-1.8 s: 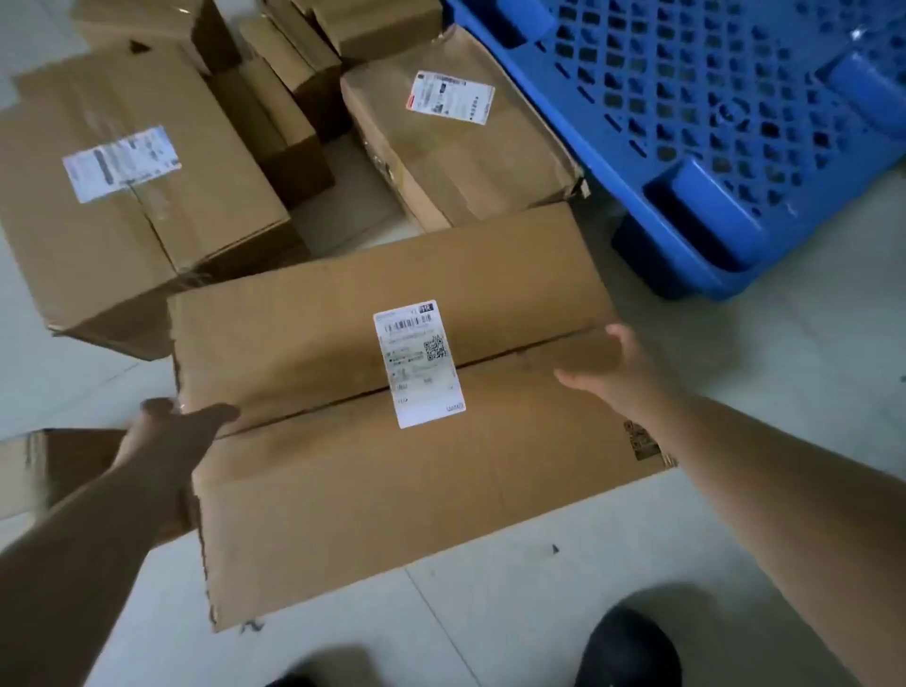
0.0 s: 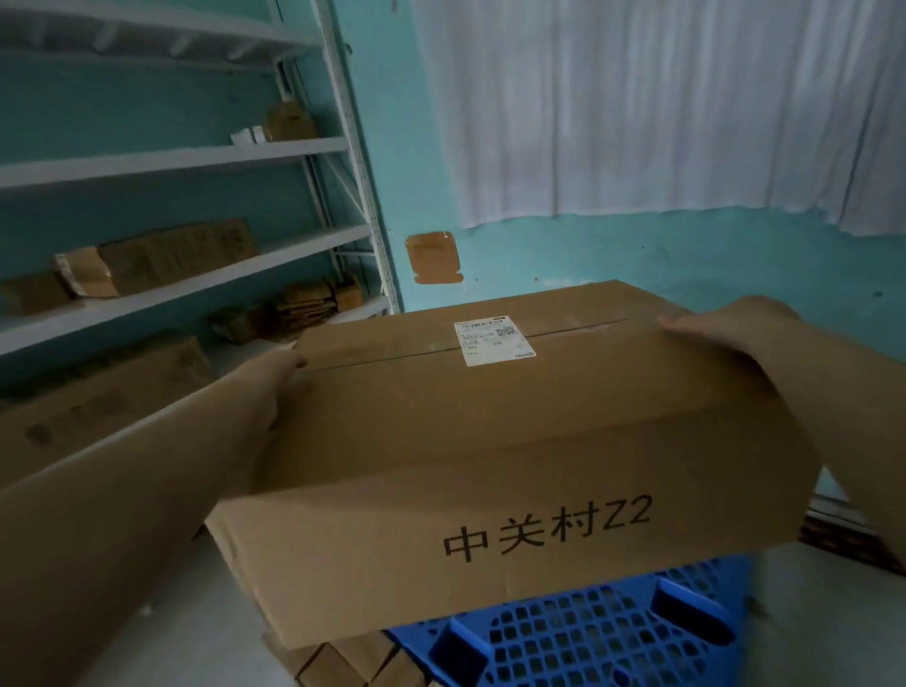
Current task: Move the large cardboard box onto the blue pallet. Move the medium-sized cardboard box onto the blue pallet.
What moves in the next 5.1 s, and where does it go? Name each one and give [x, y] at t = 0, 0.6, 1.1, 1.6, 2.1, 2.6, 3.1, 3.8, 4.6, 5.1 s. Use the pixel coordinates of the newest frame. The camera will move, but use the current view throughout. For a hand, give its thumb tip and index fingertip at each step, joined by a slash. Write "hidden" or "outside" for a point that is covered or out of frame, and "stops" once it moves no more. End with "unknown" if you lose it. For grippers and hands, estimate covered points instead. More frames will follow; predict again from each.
large rectangular cardboard box: hidden [444, 447] [481, 510] [511, 561] [476, 524] stops
medium worn cardboard box with red-marked label: outside outside outside outside outside outside outside outside [562, 526] [605, 536]

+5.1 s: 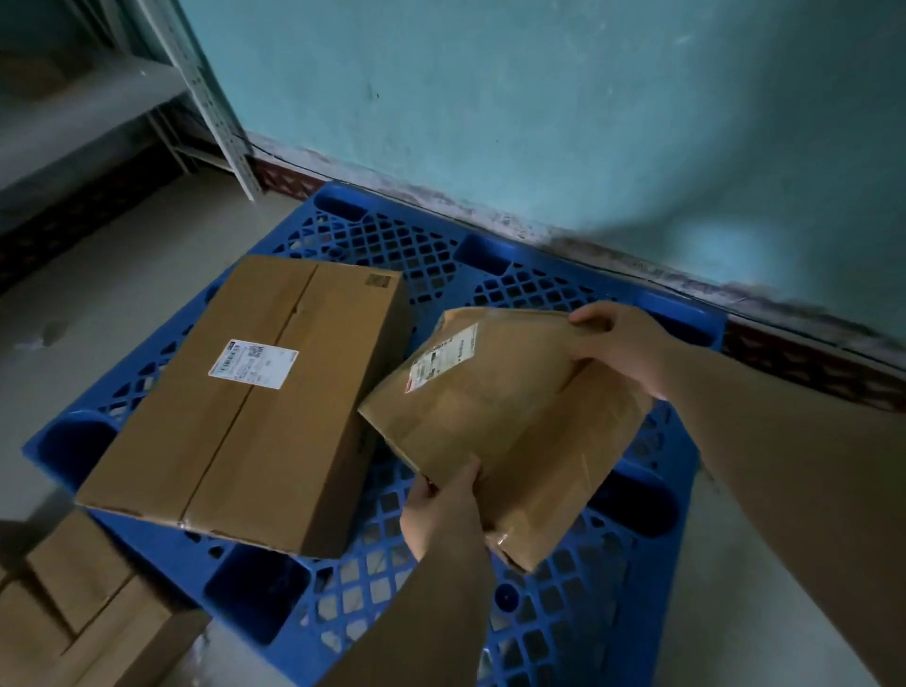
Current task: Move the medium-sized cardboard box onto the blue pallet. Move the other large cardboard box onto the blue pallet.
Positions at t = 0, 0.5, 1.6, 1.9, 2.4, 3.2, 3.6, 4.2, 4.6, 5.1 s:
large rectangular cardboard box: [248, 397] [248, 397] [258, 410] [259, 418] [257, 421] [256, 463] stops
medium worn cardboard box with red-marked label: [510, 418] [528, 393] [517, 387] [508, 390] [497, 393] [435, 439] stops
left hand: [477, 458]/[455, 460] [374, 443]/[352, 392] [368, 424]/[360, 364] [369, 445]/[368, 378] [358, 455]/[357, 393] outside outside unknown
right hand: [563, 343]/[562, 318] [486, 460]/[503, 401] [456, 418]/[429, 362] [447, 423]/[418, 377] [423, 426]/[417, 379] [107, 657]/outside outside unknown

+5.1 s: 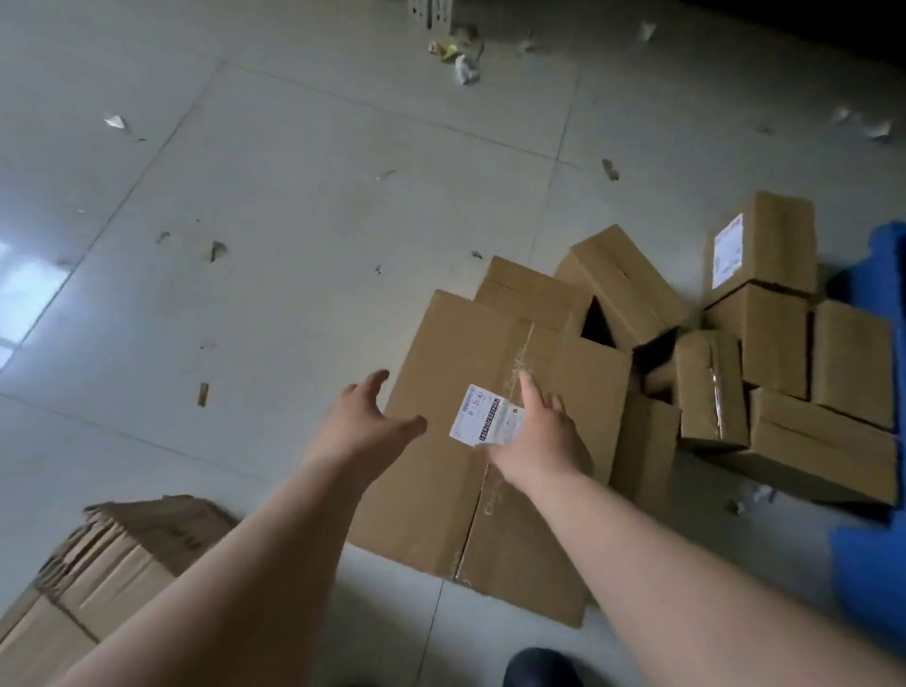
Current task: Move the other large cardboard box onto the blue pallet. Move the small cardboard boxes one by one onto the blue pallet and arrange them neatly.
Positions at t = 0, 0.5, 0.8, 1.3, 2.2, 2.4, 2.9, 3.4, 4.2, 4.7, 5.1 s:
large square cardboard box with printed tape: [488, 446] [493, 456] [479, 448] [688, 237] hidden hidden hidden hidden outside outside outside
left hand: [419, 420]/[383, 366] [420, 454]/[394, 448] [396, 421]/[376, 424] outside unknown
right hand: [478, 442]/[526, 364] [532, 493]/[615, 478] [544, 461]/[600, 445] outside unknown

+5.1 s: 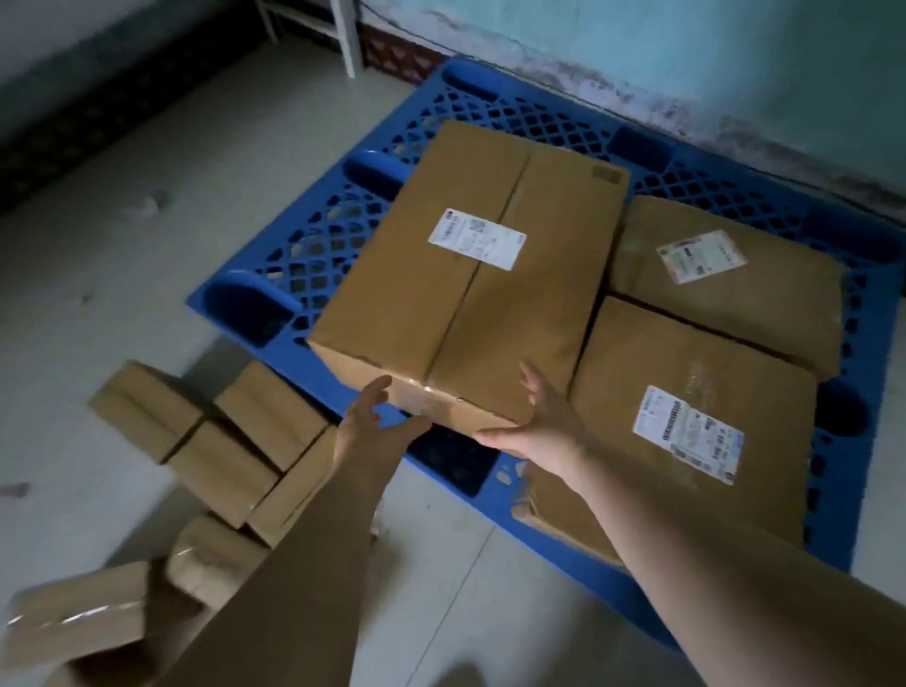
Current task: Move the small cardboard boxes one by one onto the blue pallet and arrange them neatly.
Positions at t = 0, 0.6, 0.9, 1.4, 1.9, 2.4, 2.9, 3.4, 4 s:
left hand: [426, 413]/[393, 372] outside outside unknown
right hand: [471, 432]/[518, 354] [89, 685]/[134, 533] outside outside outside outside unknown

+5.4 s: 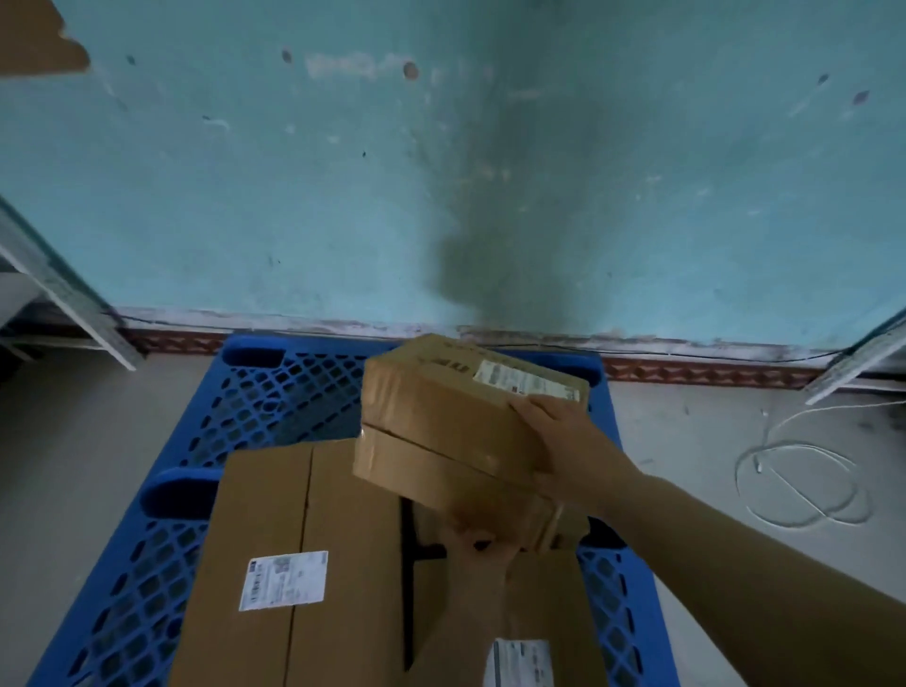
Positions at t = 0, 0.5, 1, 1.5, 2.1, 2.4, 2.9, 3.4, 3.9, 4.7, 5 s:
smaller creased cardboard box with printed logo: [467, 439] [491, 475] stops
small narrow cardboard box: outside outside outside outside outside outside outside outside outside [369, 598] [362, 553]
left hand: [516, 534]/[467, 513] [402, 522]/[381, 489] [400, 530]/[384, 502] outside outside outside outside outside outside [362, 663]/[342, 626] outside/[275, 666]
right hand: [525, 465]/[510, 388] [502, 523]/[485, 471] [460, 526]/[484, 472] [297, 639]/[341, 530] outside outside outside outside outside [389, 617]/[361, 579] [377, 558]/[361, 522]

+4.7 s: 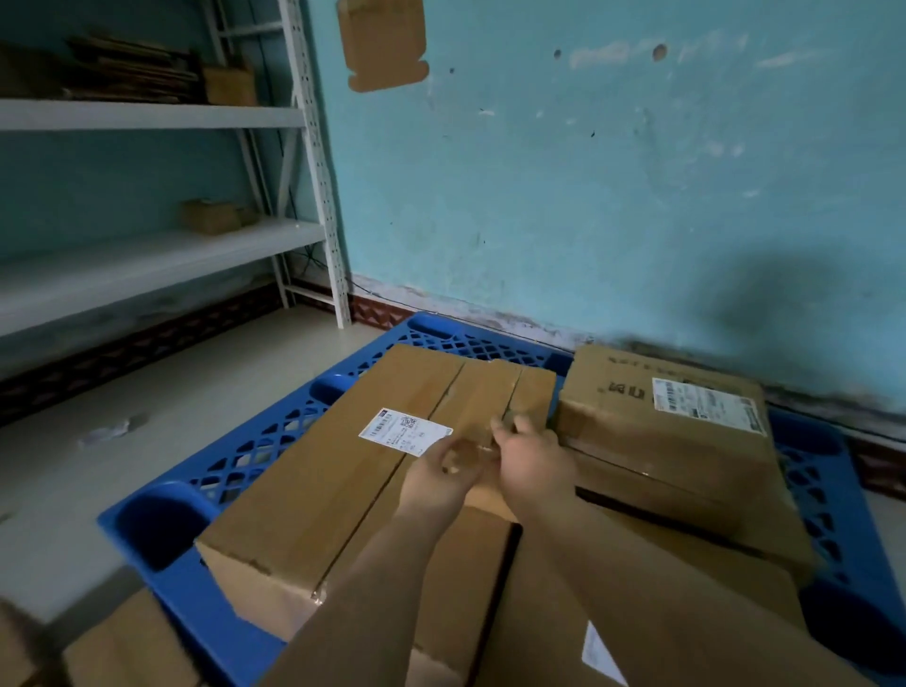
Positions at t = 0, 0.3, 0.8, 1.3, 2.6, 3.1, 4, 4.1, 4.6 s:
small narrow cardboard box: [503, 418] [501, 397] hidden hidden [500, 405] [500, 405] hidden hidden hidden
small oblong cardboard box: outside outside outside outside [323, 477] [408, 415] hidden hidden hidden
left hand: [475, 466]/[464, 435] [394, 467]/[387, 445] [54, 600]/[44, 582] outside [267, 494]/[264, 479] [319, 500]/[318, 487] outside outside outside
right hand: [514, 460]/[497, 408] [515, 416]/[510, 372] [88, 566]/[134, 503] outside [281, 508]/[310, 421] [396, 432]/[377, 380] outside/[33, 626] outside outside

